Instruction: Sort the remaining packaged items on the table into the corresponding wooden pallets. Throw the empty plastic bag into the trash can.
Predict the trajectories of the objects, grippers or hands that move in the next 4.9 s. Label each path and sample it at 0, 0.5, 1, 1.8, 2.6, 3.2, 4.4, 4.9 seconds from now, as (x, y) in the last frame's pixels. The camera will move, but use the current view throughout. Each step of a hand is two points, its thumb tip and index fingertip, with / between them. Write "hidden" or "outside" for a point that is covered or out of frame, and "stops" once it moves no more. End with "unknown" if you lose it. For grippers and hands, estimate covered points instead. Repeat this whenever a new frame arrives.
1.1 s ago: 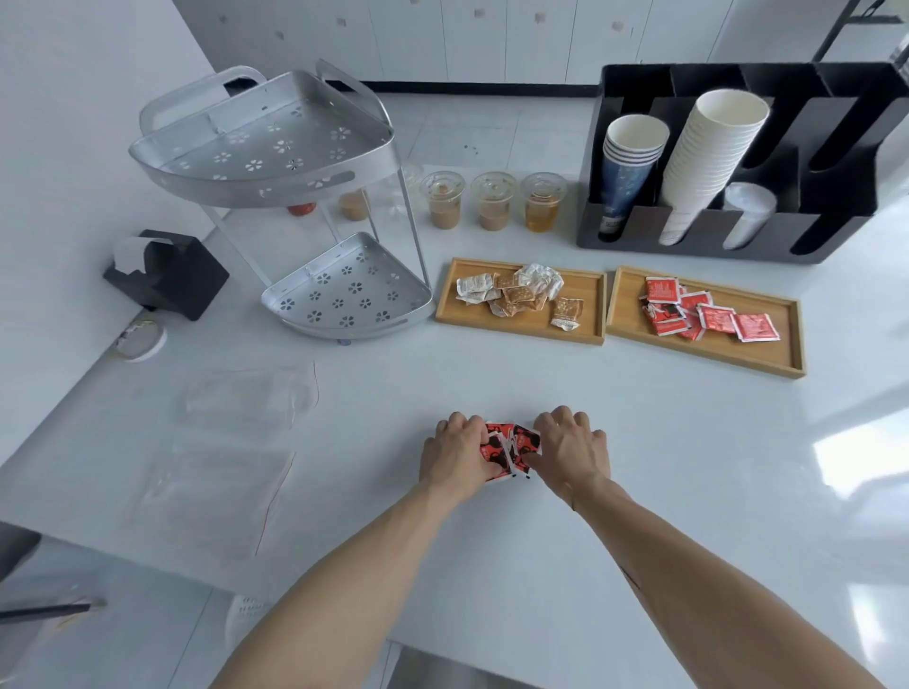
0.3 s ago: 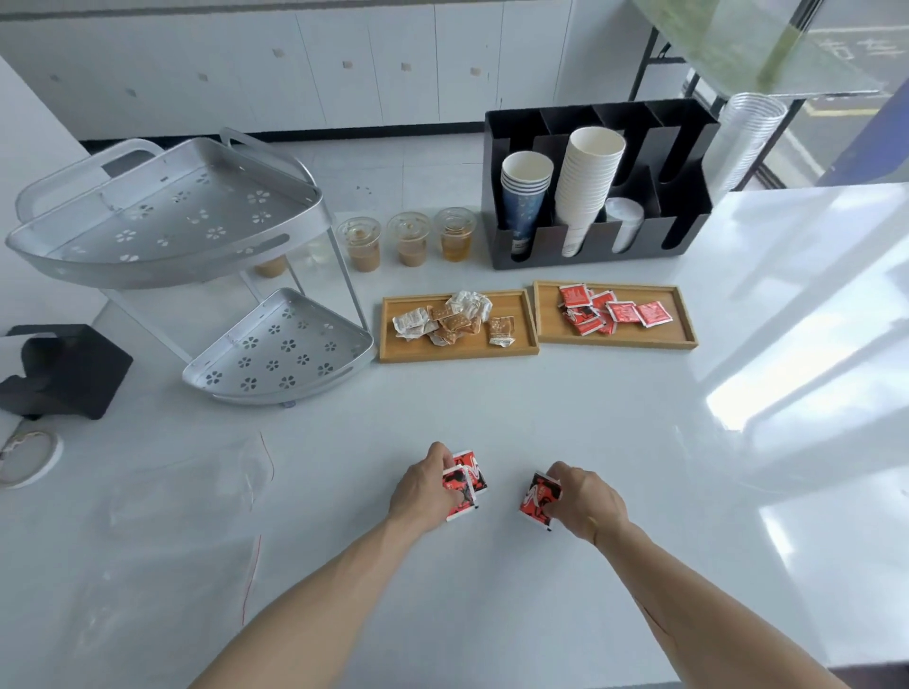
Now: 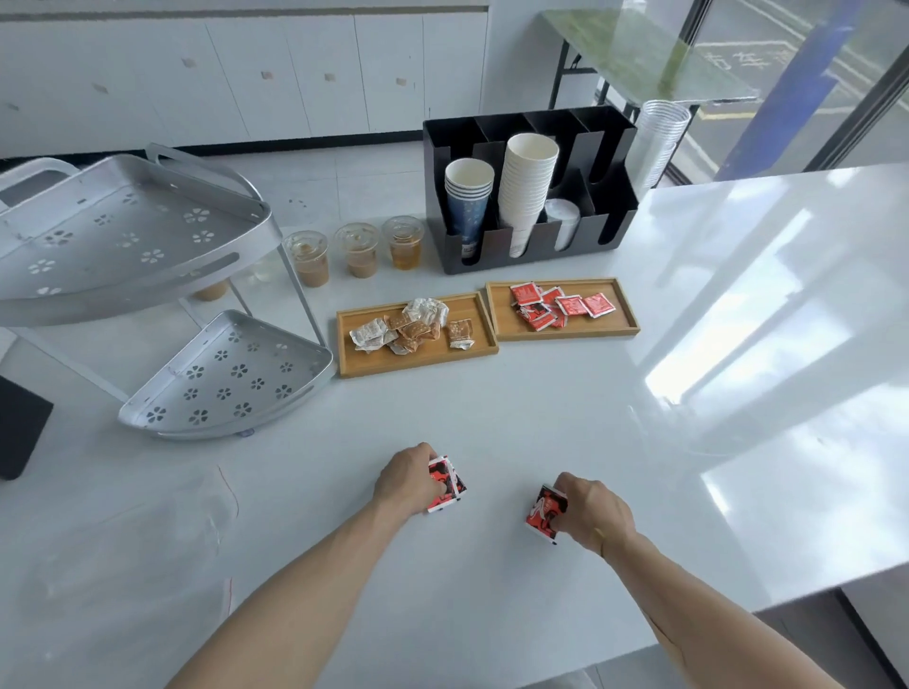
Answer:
bunch of red and black sachets: (445, 483) (482, 477) (561, 416) (534, 294) (541, 295) (542, 312) hidden hidden
bunch of red and black sachets: (547, 513) (585, 512) (673, 423) (622, 292) (622, 294) (633, 309) hidden hidden
left hand: (437, 484)/(434, 461) (474, 472)/(479, 460) (537, 419)/(546, 411) (517, 305)/(516, 303) (530, 315)/(511, 302) (536, 466)/(509, 459) outside outside/(45, 687)
right hand: (564, 520)/(559, 498) (594, 507)/(586, 494) (662, 421)/(651, 416) (610, 295)/(603, 293) (615, 313)/(612, 304) (616, 428)/(605, 423) (246, 635)/(251, 628) (153, 526)/(172, 515)

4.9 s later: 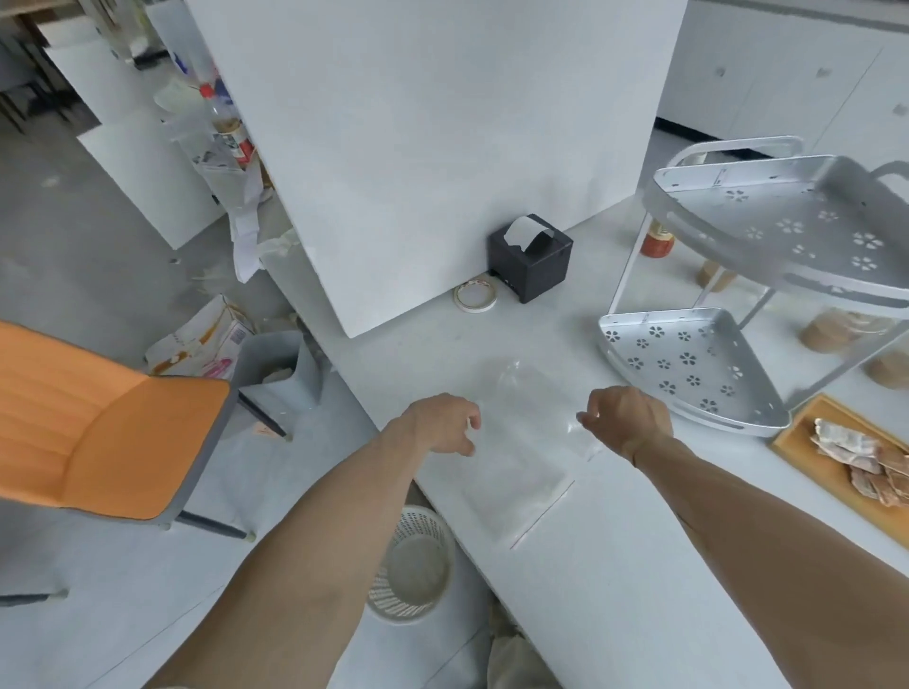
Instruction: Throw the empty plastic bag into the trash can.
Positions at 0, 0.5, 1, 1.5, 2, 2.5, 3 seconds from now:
clear plastic zip bag: (504, 483) (504, 483) (504, 476) (390, 444) (277, 539) (334, 564) (389, 579)
clear plastic zip bag: (547, 408) (547, 408) (576, 427) (471, 421) (351, 513) (398, 563) (429, 574)
left hand: (474, 444)/(476, 422) (491, 429)/(507, 408) (473, 421)/(486, 426) (366, 421)/(371, 427) (260, 511)/(268, 514) (310, 576)/(313, 565) (371, 582)/(374, 568)
right hand: (585, 407)/(592, 410) (573, 418)/(585, 394) (599, 431)/(599, 423) (496, 425)/(493, 419) (370, 506)/(372, 501) (408, 564)/(415, 553) (428, 567)/(436, 560)

